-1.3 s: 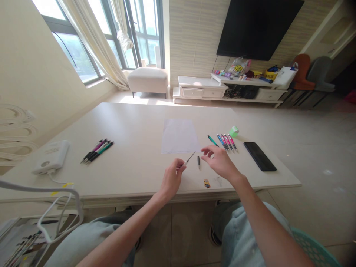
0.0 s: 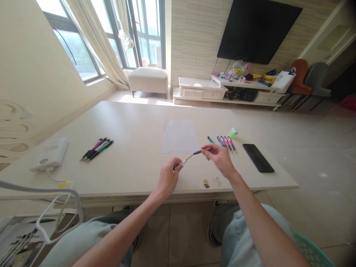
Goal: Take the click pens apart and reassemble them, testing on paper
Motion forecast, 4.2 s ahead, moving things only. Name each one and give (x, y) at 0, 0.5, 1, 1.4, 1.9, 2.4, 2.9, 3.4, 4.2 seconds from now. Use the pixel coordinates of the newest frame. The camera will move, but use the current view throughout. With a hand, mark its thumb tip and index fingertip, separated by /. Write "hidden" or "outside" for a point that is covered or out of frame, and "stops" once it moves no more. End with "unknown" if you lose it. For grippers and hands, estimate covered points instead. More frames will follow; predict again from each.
white click pen: (182, 164) (182, 161) (182, 161) (182, 158) (183, 159) (183, 159) (186, 161) (193, 169) (186, 155)
black grip section of white pen: (197, 152) (191, 158) (190, 161) (190, 156) (190, 157) (191, 155) (194, 155) (197, 157) (173, 154)
left hand: (181, 165)/(183, 164) (181, 163)/(185, 161) (178, 163)/(185, 160) (178, 161)/(184, 158) (179, 161)/(185, 158) (181, 162)/(186, 159) (189, 165)/(189, 163) (196, 170)/(199, 170) (184, 154)/(187, 155)
right hand: (203, 151)/(202, 150) (196, 159)/(195, 156) (195, 158)/(196, 167) (196, 157)/(195, 160) (196, 155)/(196, 157) (197, 154)/(196, 154) (200, 150)/(197, 150) (201, 147)/(194, 149) (188, 159)/(186, 153)

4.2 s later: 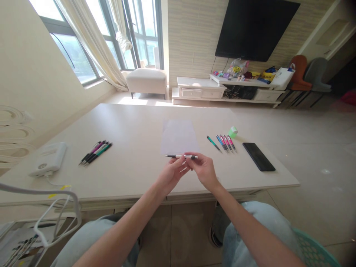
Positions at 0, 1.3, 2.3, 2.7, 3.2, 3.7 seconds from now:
white click pen: (185, 156) (212, 152) (203, 145) stops
black grip section of white pen: (172, 156) (206, 157) (195, 149) stops
left hand: (183, 156)/(186, 156) (276, 266)/outside (196, 172)/(191, 158) (196, 172)/(191, 158) unknown
right hand: (187, 160)/(185, 154) (224, 136)/(223, 140) (196, 144)/(193, 146) (197, 146)/(194, 149) stops

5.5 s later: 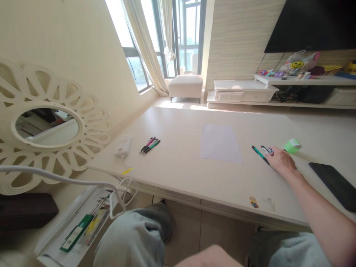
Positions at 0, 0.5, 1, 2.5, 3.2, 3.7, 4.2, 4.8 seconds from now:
green click pen: (154, 145) (159, 139) (164, 133) (224, 161) (219, 163) (217, 164) stops
black grip section of green pen: (147, 151) (155, 147) (161, 143) (235, 159) (229, 163) (226, 165) stops
right hand: (267, 154)/(268, 149) (281, 154)/(278, 152) (296, 155)/(293, 154) (233, 155)/(237, 168) (233, 158)/(233, 171) (229, 163)/(229, 164) stops

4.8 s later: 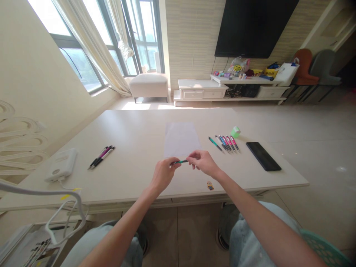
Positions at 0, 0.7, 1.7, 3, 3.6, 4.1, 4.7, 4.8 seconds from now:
green click pen: (180, 162) (180, 162) (184, 164) (182, 165) (183, 166) (187, 168) (183, 168) (183, 168)
black grip section of green pen: (188, 160) (190, 157) (198, 149) (205, 161) stops
left hand: (179, 163)/(181, 164) (182, 164)/(183, 164) (189, 160)/(191, 165) (186, 159)/(188, 163) (187, 160)/(190, 165) (191, 162)/(193, 169) (187, 163)/(189, 168) (187, 162)/(188, 168)
right hand: (187, 158)/(189, 160) (187, 159)/(189, 155) (198, 144)/(199, 141) (204, 164)/(205, 161) (202, 157)/(202, 159) (214, 142)/(213, 143) (202, 159)/(201, 160) (201, 160)/(201, 160)

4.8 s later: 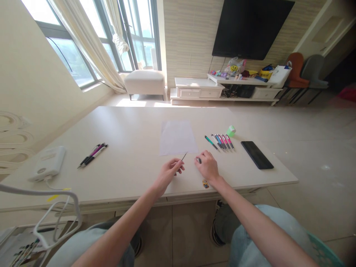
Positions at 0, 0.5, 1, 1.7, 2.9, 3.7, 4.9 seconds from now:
green click pen: (178, 167) (178, 167) (178, 167) (178, 175) (178, 165) (180, 160) (180, 160)
thin ink refill of green pen: (184, 157) (184, 157) (184, 157) (210, 149) (194, 163) (194, 163) (190, 164)
left hand: (182, 161)/(184, 166) (183, 161)/(184, 167) (183, 161)/(184, 167) (184, 165)/(187, 167) (185, 166)/(187, 163) (181, 227)/(188, 235) (180, 168)/(183, 170)
right hand: (197, 158)/(196, 159) (197, 159)/(196, 161) (197, 156)/(196, 159) (209, 154)/(208, 153) (211, 161)/(206, 160) (221, 181)/(215, 184) (193, 169)/(194, 168)

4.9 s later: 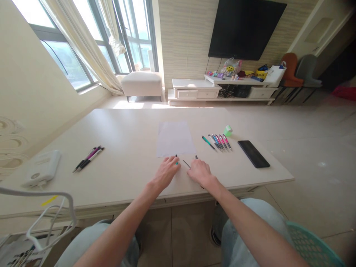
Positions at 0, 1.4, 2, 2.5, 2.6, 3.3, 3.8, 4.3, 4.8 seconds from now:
green click pen: (177, 161) (176, 168) (171, 170) (168, 170) (167, 169) (170, 170) (171, 171) (171, 171) (167, 169)
thin ink refill of green pen: (187, 165) (185, 167) (181, 162) (178, 161) (177, 160) (179, 162) (181, 164) (181, 162) (177, 162)
right hand: (191, 170)/(192, 169) (191, 167)/(189, 170) (195, 162)/(194, 157) (191, 158)/(191, 159) (190, 155)/(189, 157) (190, 157)/(188, 158) (186, 161)/(184, 163) (193, 160)/(197, 161) (194, 156)/(194, 155)

